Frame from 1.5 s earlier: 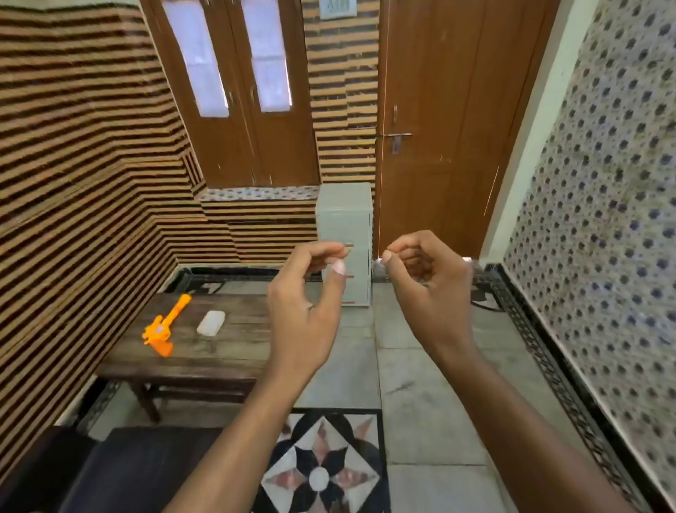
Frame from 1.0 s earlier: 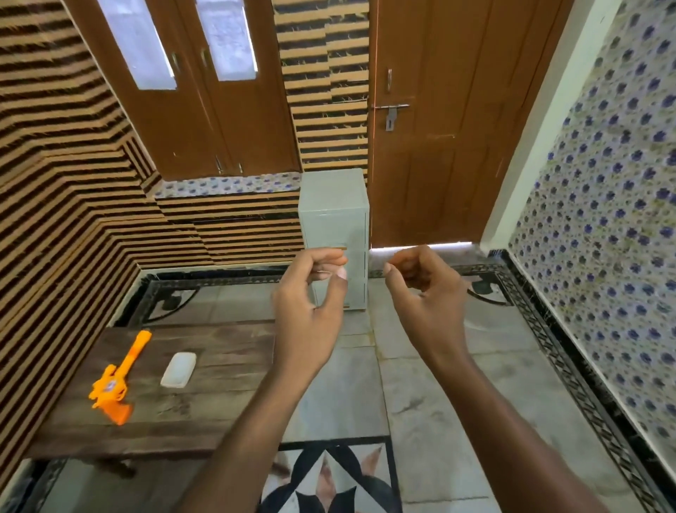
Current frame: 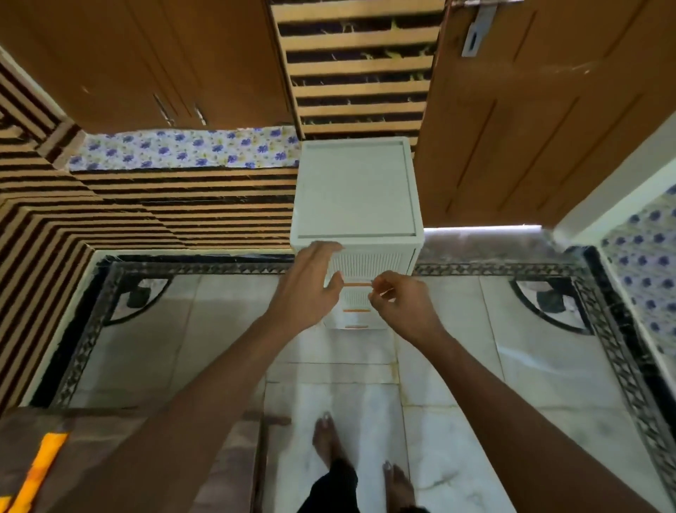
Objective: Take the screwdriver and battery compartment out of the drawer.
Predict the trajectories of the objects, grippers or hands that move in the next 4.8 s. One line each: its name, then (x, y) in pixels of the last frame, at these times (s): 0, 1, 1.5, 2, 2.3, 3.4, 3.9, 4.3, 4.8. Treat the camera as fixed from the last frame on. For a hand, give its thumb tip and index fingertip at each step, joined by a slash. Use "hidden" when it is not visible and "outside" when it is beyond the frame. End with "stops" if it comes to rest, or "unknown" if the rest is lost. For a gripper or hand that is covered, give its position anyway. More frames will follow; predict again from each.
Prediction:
yellow screwdriver: hidden hidden hidden (325, 265) (325, 265) hidden (344, 301) (335, 218) (329, 207)
small blue container with batteries: hidden hidden hidden hidden (373, 267) (382, 284) (391, 296) (383, 223) (376, 202)
ribbed white drawer flap with orange handle: (362, 265) (358, 284) (354, 274) (349, 255) (355, 256) stops
left hand: (339, 273)/(339, 246) (323, 253)/(323, 231) (323, 251)/(322, 230) (324, 251)/(322, 231) (316, 269)/(315, 254) unknown
right hand: (373, 295)/(373, 291) (371, 337)/(364, 315) (366, 308)/(356, 299) (364, 268)/(371, 258) (374, 284)/(381, 280) (386, 290)/(389, 295) (402, 310)/(407, 317) (391, 233)/(397, 240) (390, 207)/(393, 217)

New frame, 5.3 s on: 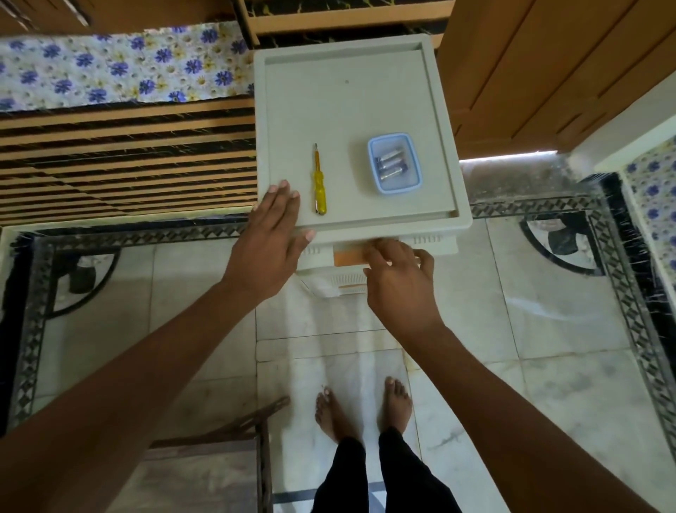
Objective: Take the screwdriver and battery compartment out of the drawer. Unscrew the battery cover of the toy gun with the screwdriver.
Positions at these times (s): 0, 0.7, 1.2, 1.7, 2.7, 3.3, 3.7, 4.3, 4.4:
yellow screwdriver: (318, 182) (318, 182) (318, 182) (318, 182) (322, 175) (228, 276) hidden hidden hidden
small blue container with batteries: (394, 163) (394, 163) (394, 163) (394, 163) (389, 162) (374, 272) hidden hidden hidden
ribbed white drawer flap with orange handle: (361, 250) (374, 296) (369, 282) (356, 256) stops
left hand: (310, 230)/(291, 194) (305, 244)/(284, 195) (308, 247)/(285, 194) (297, 251)/(284, 192) (322, 185)/(308, 195) (252, 307)/(245, 308) outside unknown
right hand: (379, 278)/(372, 262) (384, 354)/(383, 343) (375, 355)/(370, 331) (359, 284)/(378, 271) (391, 165)/(416, 177) (406, 278)/(426, 318) unknown

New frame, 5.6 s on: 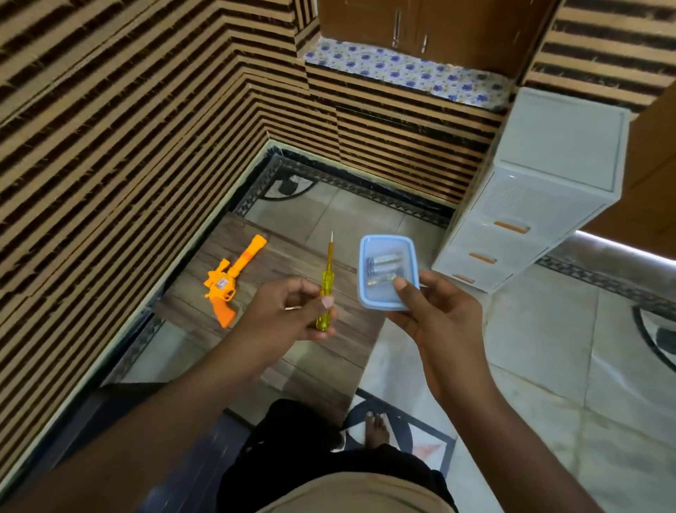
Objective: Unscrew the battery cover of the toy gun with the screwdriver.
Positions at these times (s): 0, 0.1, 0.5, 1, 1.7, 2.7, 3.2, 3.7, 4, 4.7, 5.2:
yellow screwdriver: (326, 282) (322, 277) (270, 235) (223, 203) (229, 220) (276, 269) (247, 307) (253, 303) (249, 308) (238, 285) (238, 297)
small blue container with batteries: (388, 272) (376, 267) (313, 232) (250, 212) (262, 231) (299, 281) (296, 335) (316, 321) (307, 321) stops
orange toy gun: (224, 283) (224, 283) (224, 283) (224, 283) (224, 283) (224, 283) (224, 283) (224, 283) (224, 283) (224, 283) (242, 272)
left hand: (328, 299)/(325, 301) (323, 295)/(322, 298) (265, 248)/(267, 251) (216, 213)/(217, 219) (227, 229)/(225, 230) (272, 276)/(274, 275) (247, 314)/(244, 315) (253, 307)/(251, 310) (248, 314)/(245, 313) (207, 274)/(217, 282) (222, 280)/(213, 276)
right hand: (402, 281)/(401, 271) (389, 276)/(391, 266) (316, 238)/(327, 234) (248, 219)/(260, 219) (260, 236)/(268, 234) (298, 287)/(302, 287) (296, 338)/(296, 345) (314, 325)/(318, 331) (284, 326)/(293, 313) (242, 291)/(243, 286) (233, 291)/(234, 292)

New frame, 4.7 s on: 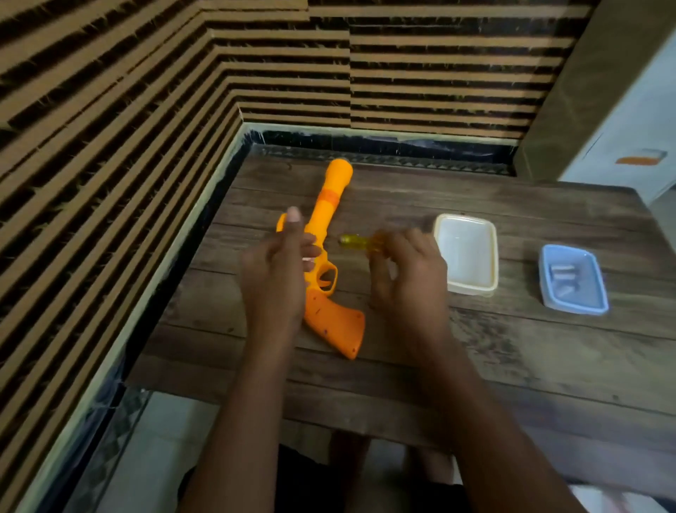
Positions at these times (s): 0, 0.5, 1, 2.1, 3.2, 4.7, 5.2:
yellow screwdriver: (361, 242) (374, 269) (381, 252) (366, 248) (356, 259) stops
orange toy gun: (314, 254) (308, 257) (318, 234) (319, 222) stops
left hand: (295, 212)/(317, 240) (304, 252)/(268, 259) (328, 250)/(303, 248) (335, 243)/(341, 237) (338, 242)/(334, 234) stops
right hand: (377, 253)/(376, 242) (360, 255)/(361, 259) (366, 242)/(365, 245) (350, 259)/(351, 238) (365, 245)/(354, 221) (363, 236)/(344, 225) (368, 234)/(348, 229)

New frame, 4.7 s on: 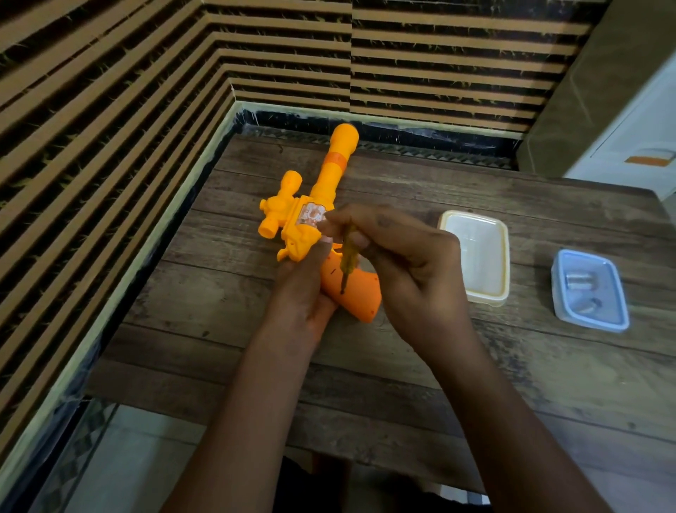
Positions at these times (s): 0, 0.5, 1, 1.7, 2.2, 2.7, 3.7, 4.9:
yellow screwdriver: (349, 257) (351, 255) (351, 258) (361, 246) (357, 249) (354, 253) (367, 249) (361, 257)
left hand: (334, 237)/(331, 227) (334, 236)/(328, 224) (344, 232)/(341, 221) (336, 238)/(328, 221) (343, 239)/(335, 220) (338, 240)/(330, 219) (344, 236)/(336, 220) (350, 237)/(339, 221)
right hand: (361, 234)/(338, 219) (367, 232)/(343, 224) (354, 237)/(340, 222) (367, 226)/(368, 185) (371, 229)/(356, 187) (372, 221)/(358, 183) (363, 223)/(368, 199) (347, 228)/(356, 203)

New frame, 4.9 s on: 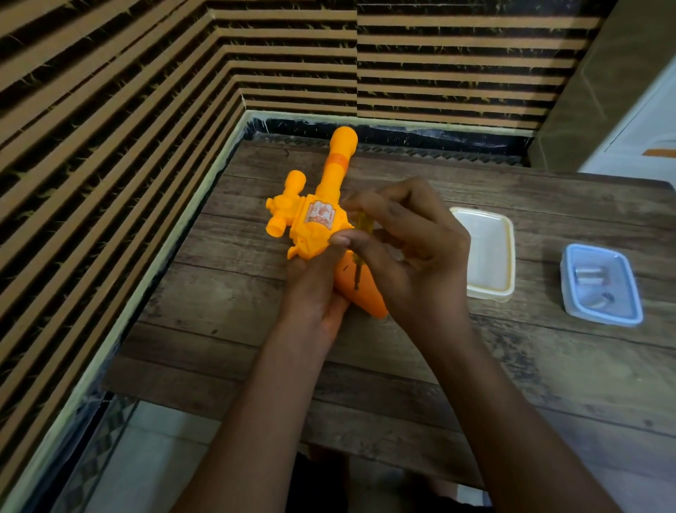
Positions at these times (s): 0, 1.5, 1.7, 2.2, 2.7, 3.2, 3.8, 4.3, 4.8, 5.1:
right hand: (345, 224)/(354, 199) (367, 217)/(367, 189) (368, 220)/(355, 195) (356, 226)/(353, 200) (370, 223)/(359, 197) (365, 225)/(355, 203) (373, 219)/(366, 188) (373, 228)/(363, 190) (366, 227)/(365, 191) (376, 227)/(371, 185)

